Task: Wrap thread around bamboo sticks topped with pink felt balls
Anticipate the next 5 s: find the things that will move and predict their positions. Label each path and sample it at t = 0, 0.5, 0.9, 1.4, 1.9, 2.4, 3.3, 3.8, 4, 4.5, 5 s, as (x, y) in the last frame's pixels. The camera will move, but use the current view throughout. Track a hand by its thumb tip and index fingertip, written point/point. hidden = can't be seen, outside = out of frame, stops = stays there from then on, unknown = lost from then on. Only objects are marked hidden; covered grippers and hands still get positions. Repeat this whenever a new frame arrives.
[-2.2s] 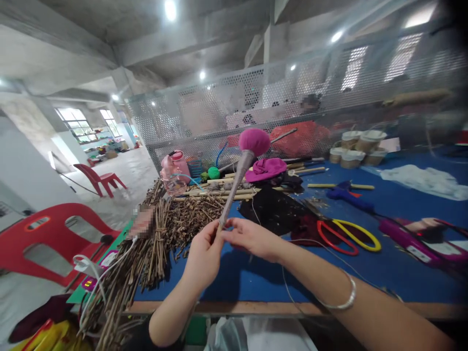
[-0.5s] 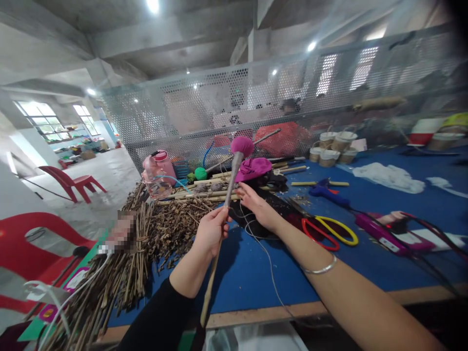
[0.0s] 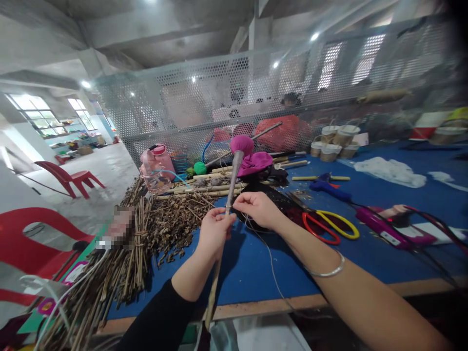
left hand: (239, 213)/(229, 212) (235, 207)/(232, 212) (231, 204)/(236, 213) (240, 210)/(236, 219) (236, 213)/(235, 221) (233, 212)/(239, 219) (235, 213)/(231, 218) (234, 212)/(233, 218) (238, 214)/(232, 220) (237, 215)/(234, 220) (232, 211)/(235, 218)
right hand: (234, 205)/(235, 210) (232, 201)/(236, 205) (232, 204)/(227, 204) (231, 203)/(233, 205) (229, 208)/(228, 208) (231, 208)/(230, 207) (228, 207)/(231, 209) (231, 205)/(231, 206) (230, 205)/(231, 207) (228, 208)/(229, 210) (230, 208)/(229, 210)

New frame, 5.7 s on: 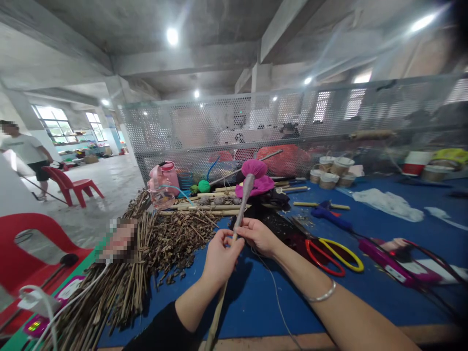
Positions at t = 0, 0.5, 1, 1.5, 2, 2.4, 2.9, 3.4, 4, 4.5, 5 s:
bamboo stick with pink felt ball: (234, 239) (238, 238) (235, 237) (232, 234) (226, 234) (229, 236) (235, 236) (237, 241) (231, 241) (236, 241) (238, 241)
left hand: (241, 236)/(237, 240) (241, 233)/(243, 242) (240, 233)/(239, 238) (241, 234)/(238, 232) (234, 231)/(232, 227) (234, 229)/(235, 234) (243, 237)/(238, 239) (244, 238)/(244, 243) (238, 237)/(234, 241) (239, 234)/(243, 243) (241, 234)/(240, 243)

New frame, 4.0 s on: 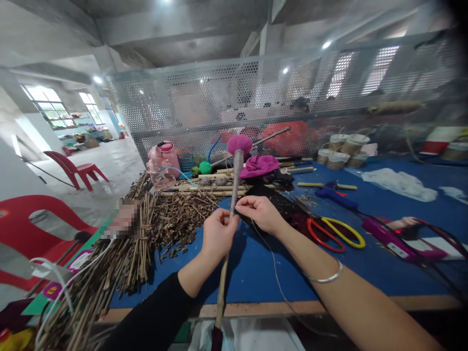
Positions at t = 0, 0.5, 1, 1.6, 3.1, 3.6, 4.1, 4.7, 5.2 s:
bamboo stick with pink felt ball: (231, 218) (236, 219) (238, 218) (236, 219) (236, 216) (223, 213) (219, 212) (218, 209) (215, 209)
thin gray thread: (272, 253) (272, 253) (273, 254) (273, 254) (273, 253) (268, 278) (272, 247) (276, 224) (266, 209)
left hand: (239, 215)/(234, 219) (240, 211)/(244, 220) (242, 212)/(241, 221) (242, 212)/(241, 219) (241, 215)/(237, 207) (230, 206)/(225, 195) (226, 205)/(220, 195) (225, 204)/(220, 196) (220, 201)/(215, 193)
right hand: (236, 208)/(236, 210) (238, 205)/(235, 205) (239, 204)/(237, 206) (238, 205)/(235, 206) (234, 207)/(235, 211) outside unknown

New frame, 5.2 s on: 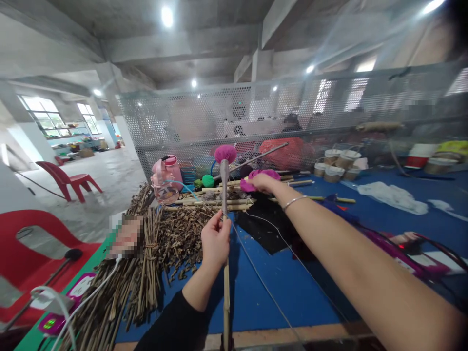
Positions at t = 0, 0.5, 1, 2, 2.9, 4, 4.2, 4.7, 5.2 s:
bamboo stick with pink felt ball: (225, 226) (224, 223) (224, 224) (240, 234) (247, 238) (245, 232) (247, 231) (246, 235) (251, 233)
thin gray thread: (272, 224) (274, 215) (277, 205) (271, 287) (277, 277) (275, 277) (275, 276) (277, 278) (282, 279)
left hand: (230, 219)/(223, 210) (229, 218)/(223, 209) (230, 218)/(223, 209) (247, 232)/(245, 219) (250, 239)/(249, 229) (251, 233)/(245, 232) (254, 233)/(248, 233) (257, 233)/(248, 235) (258, 233)/(253, 236)

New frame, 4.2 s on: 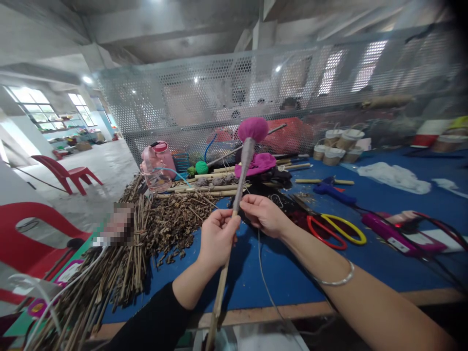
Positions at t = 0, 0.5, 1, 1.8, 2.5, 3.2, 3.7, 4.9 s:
thin gray thread: (260, 258) (262, 260) (267, 261) (266, 262) (270, 262) (268, 261) stops
left hand: (240, 216)/(235, 216) (244, 216)/(236, 218) (245, 216)/(241, 219) (235, 210)/(246, 218) (243, 216)/(248, 222) (239, 211)/(245, 219) (239, 211)/(245, 222) (244, 218)/(242, 231)

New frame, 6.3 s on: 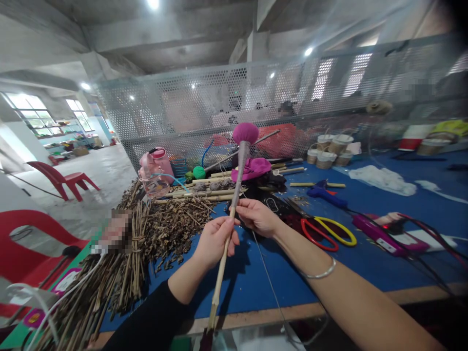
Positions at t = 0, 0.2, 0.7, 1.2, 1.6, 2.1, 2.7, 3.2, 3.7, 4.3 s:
bamboo stick with pink felt ball: (232, 216) (234, 221) (229, 221) (229, 223) (226, 226) (224, 225) (223, 227) (225, 221) (230, 217) (233, 219)
left hand: (234, 218)/(240, 225) (234, 218)/(243, 226) (237, 220)/(237, 218) (237, 222)/(233, 220) (234, 219)/(233, 218) (233, 220)/(233, 216) (231, 220)/(232, 217) (230, 217)/(226, 219) (231, 216)/(234, 220) (232, 216)/(242, 226)
right hand: (236, 208)/(232, 211) (236, 210)/(234, 212) (233, 209)/(232, 213) (231, 213)/(233, 215) (228, 214)/(227, 220) (228, 214)/(227, 221) (228, 214)/(229, 220) (230, 211)/(232, 213) (233, 210)/(228, 209) (234, 213)/(231, 214)

